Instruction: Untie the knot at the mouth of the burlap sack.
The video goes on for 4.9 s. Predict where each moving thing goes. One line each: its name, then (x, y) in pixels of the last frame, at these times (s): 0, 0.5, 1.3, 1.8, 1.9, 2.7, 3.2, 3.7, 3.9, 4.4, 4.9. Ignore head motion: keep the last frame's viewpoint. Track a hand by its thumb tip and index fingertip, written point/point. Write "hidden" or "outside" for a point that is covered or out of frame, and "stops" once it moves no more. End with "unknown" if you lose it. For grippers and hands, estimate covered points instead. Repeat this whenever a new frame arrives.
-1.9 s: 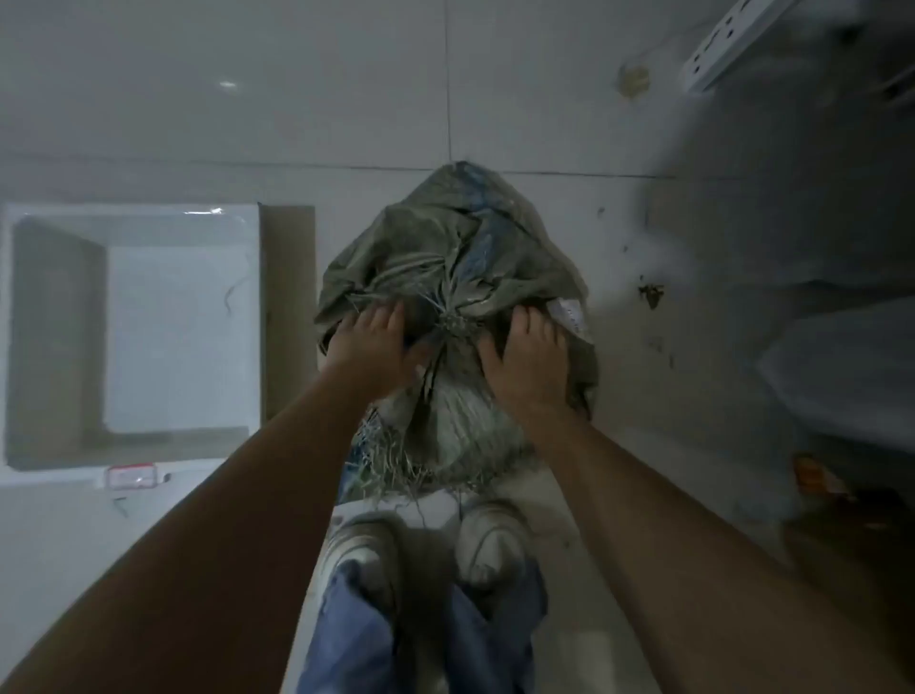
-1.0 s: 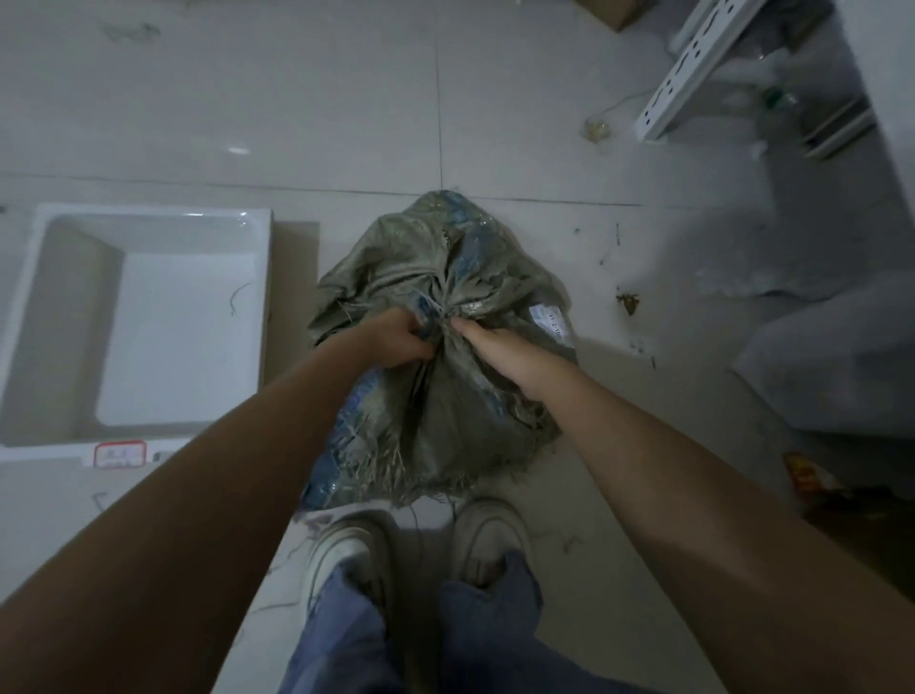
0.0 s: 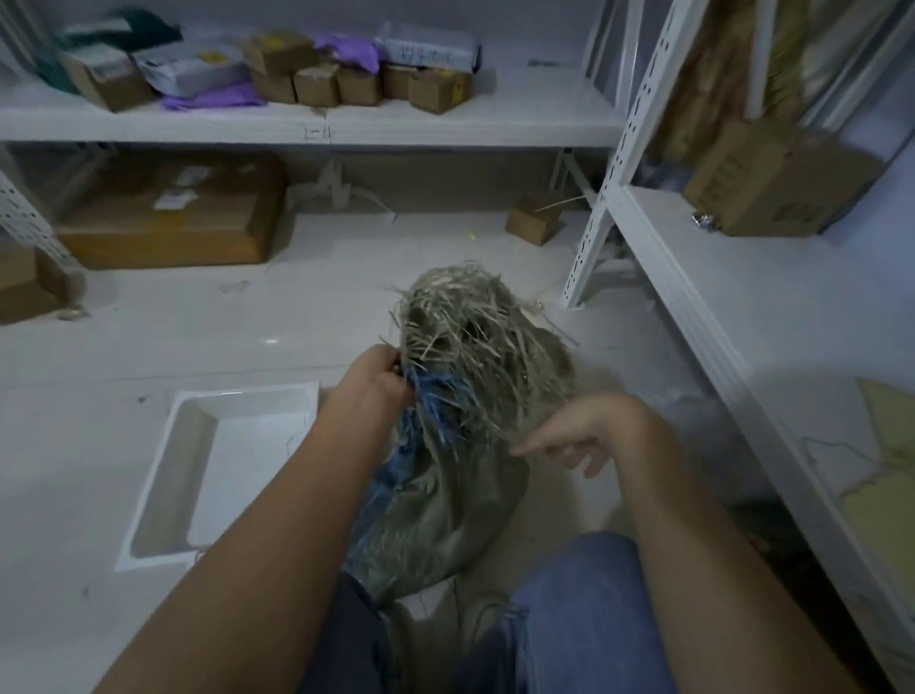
green woven sack with blue stripe: (446, 444) (445, 427) (429, 383) (425, 387) (424, 386) (437, 392) (425, 384) (431, 386) (433, 379) (431, 360) (426, 368)
thin pale rope tie: hidden hidden (447, 325) (449, 321) (449, 320) (451, 314) (454, 303) (460, 299) (459, 298) (444, 287) (450, 288)
left hand: (405, 359)/(423, 361) (435, 321)/(439, 352) (455, 284)/(437, 276) (442, 268)/(415, 283) (441, 273)/(420, 285) (446, 319)/(459, 292) (448, 304)/(455, 280) (443, 294)/(444, 281) (440, 283)/(438, 279) (426, 274)/(428, 266) (439, 274)/(417, 271)
right hand: (509, 445)/(536, 435) (481, 319)/(485, 319) (470, 285)/(500, 282) (410, 334)/(419, 314) (416, 336)/(424, 330) (444, 300)/(442, 314) (440, 293)/(439, 275) (450, 290)/(443, 282) (444, 289)/(441, 286) (446, 276)/(443, 272) (442, 282)/(438, 274)

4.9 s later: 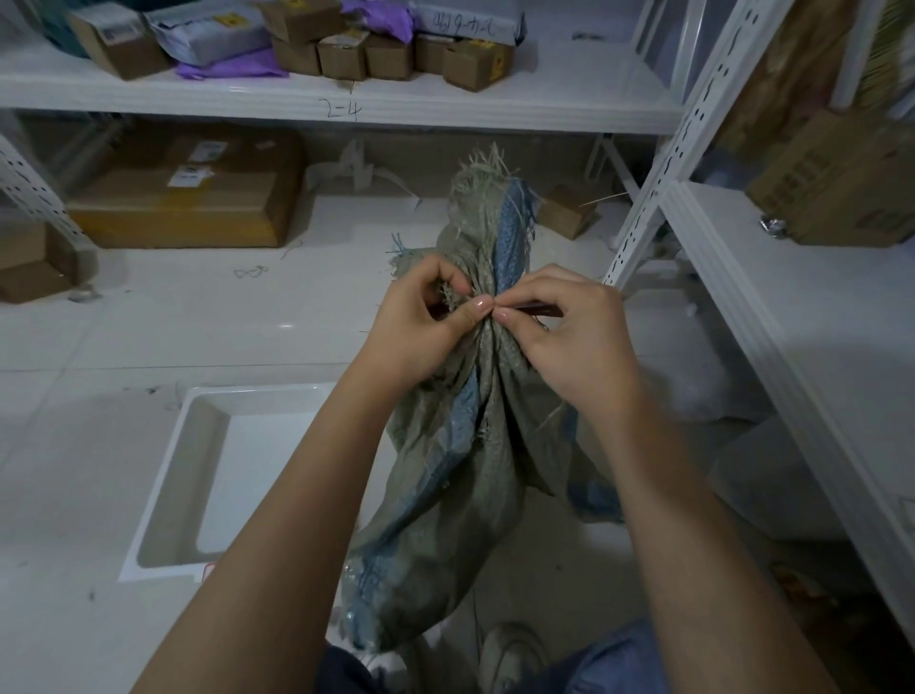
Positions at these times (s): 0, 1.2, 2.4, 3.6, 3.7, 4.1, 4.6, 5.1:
green woven sack with blue stripe: (472, 408) (480, 398) (487, 387) (469, 429) (463, 450) (468, 455) (458, 427) (461, 457)
thin pale rope tie: (495, 303) (502, 300) (494, 286) (486, 415) (480, 440) (468, 416) (434, 369) (394, 416)
left hand: (491, 295)/(466, 292) (488, 298)/(483, 283) (479, 295)/(478, 294) (476, 418)/(476, 419) (470, 442)/(470, 442) (460, 418)/(460, 420) (433, 376)/(433, 385) (384, 389)/(384, 393)
right hand: (494, 305)/(490, 295) (503, 301)/(498, 284) (518, 294)/(517, 283) (494, 416)/(503, 414) (488, 440)/(495, 438) (487, 426)/(496, 418) (432, 426)/(441, 407) (456, 436)/(462, 428)

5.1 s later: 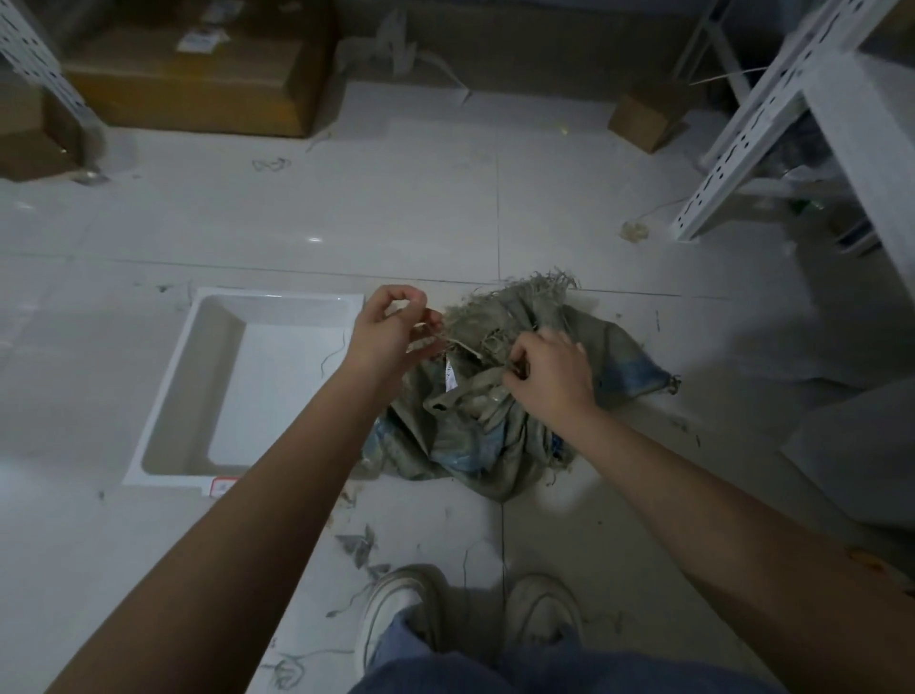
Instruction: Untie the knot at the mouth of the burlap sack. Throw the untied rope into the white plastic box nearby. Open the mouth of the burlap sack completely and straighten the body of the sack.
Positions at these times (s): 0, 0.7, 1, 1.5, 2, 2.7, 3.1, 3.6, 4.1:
green woven sack with blue stripe: (497, 393) (514, 387) (514, 387) (514, 387) (514, 387) (514, 387) (514, 387) (515, 394) (528, 348)
thin pale rope tie: (436, 329) (345, 326) (289, 388) (273, 455) (268, 445) (268, 451) hidden hidden hidden
left hand: (424, 298)/(424, 301) (328, 313)/(325, 312) (273, 366)/(278, 370) (257, 437)/(268, 433) (257, 448)/(264, 443) (261, 415)/(244, 391) (433, 318)/(422, 331) (542, 334)/(523, 344) (572, 274)/(577, 265)
right hand: (505, 366)/(512, 358) (364, 307)/(363, 302) (314, 358)/(317, 368) (288, 434)/(285, 439) (290, 431)/(287, 435) (307, 378)/(305, 381) (497, 268)/(503, 278) (551, 342)/(557, 357) (616, 259)/(604, 263)

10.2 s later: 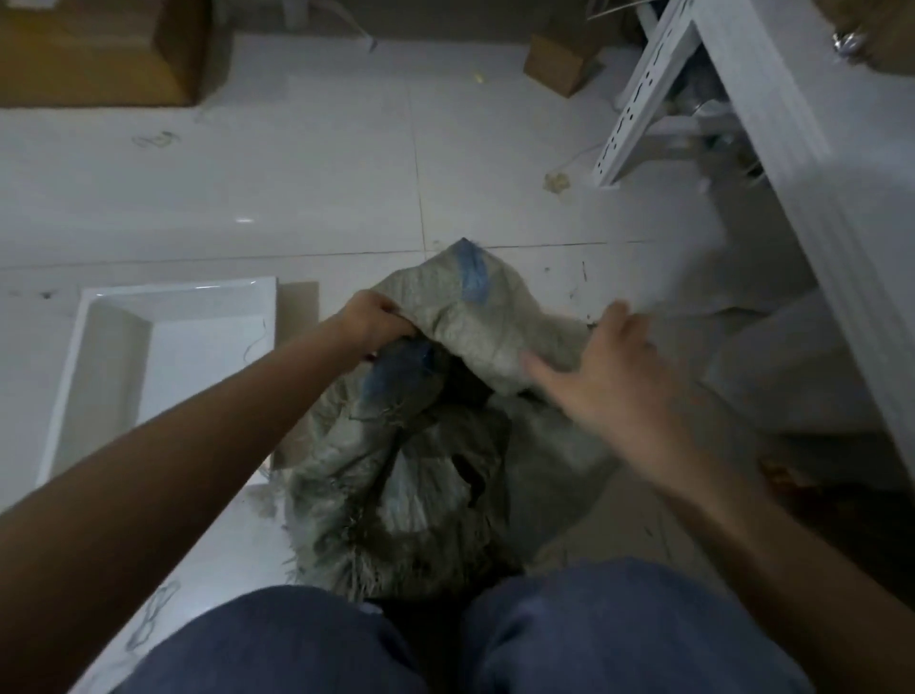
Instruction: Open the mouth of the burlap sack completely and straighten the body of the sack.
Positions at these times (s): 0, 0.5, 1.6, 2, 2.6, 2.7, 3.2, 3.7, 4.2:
green woven sack with blue stripe: (450, 422) (428, 432) (444, 430) (415, 434) (442, 415) (443, 435) (444, 443) (434, 411) (443, 440)
left hand: (423, 325)/(409, 322) (395, 331)/(390, 325) (420, 351)/(420, 318) (384, 321)/(388, 299) (322, 330)/(348, 352) (325, 355)/(333, 383) (475, 370)/(485, 322) (355, 316)/(375, 307) (372, 350)/(356, 351)
right hand: (527, 358)/(610, 314) (545, 409)/(548, 394) (586, 294)/(600, 293) (513, 450)/(546, 413) (540, 341)/(526, 350) (532, 337)/(528, 347) (486, 399)/(574, 396) (536, 367)/(544, 341) (486, 334)/(508, 331)

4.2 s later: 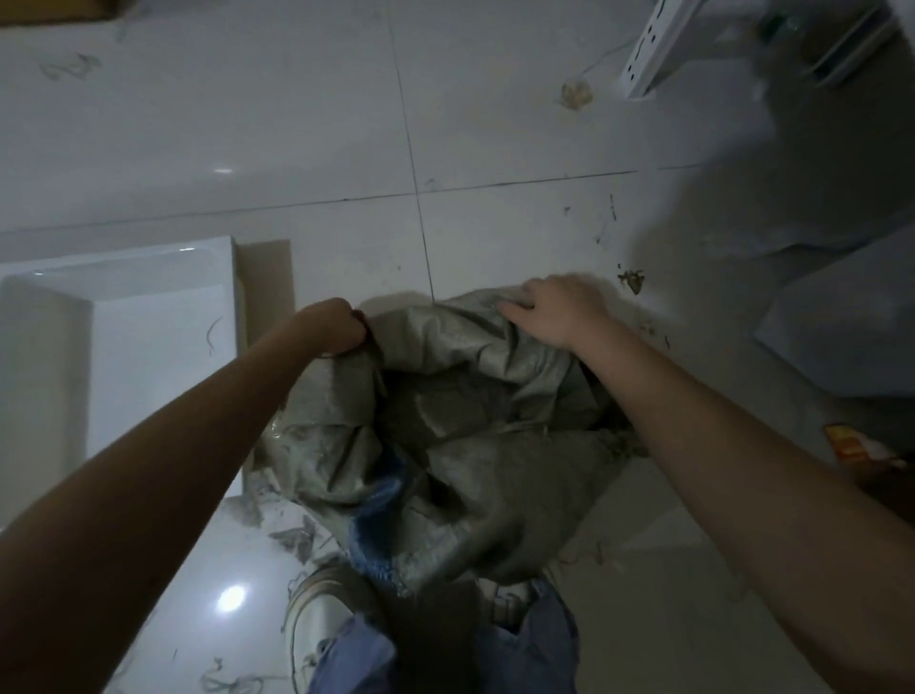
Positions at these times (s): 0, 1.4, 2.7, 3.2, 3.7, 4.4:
green woven sack with blue stripe: (450, 429) (458, 452) (473, 331) (464, 370) (469, 374) (451, 322)
left hand: (356, 326)/(338, 326) (408, 305)/(406, 268) (451, 369)/(436, 352) (341, 447)/(358, 391) (403, 360)/(408, 323) (321, 376)/(384, 296)
right hand: (498, 298)/(524, 291) (538, 328)/(540, 324) (455, 429)/(463, 413) (550, 438)/(524, 350) (442, 369)/(428, 317) (522, 363)/(485, 285)

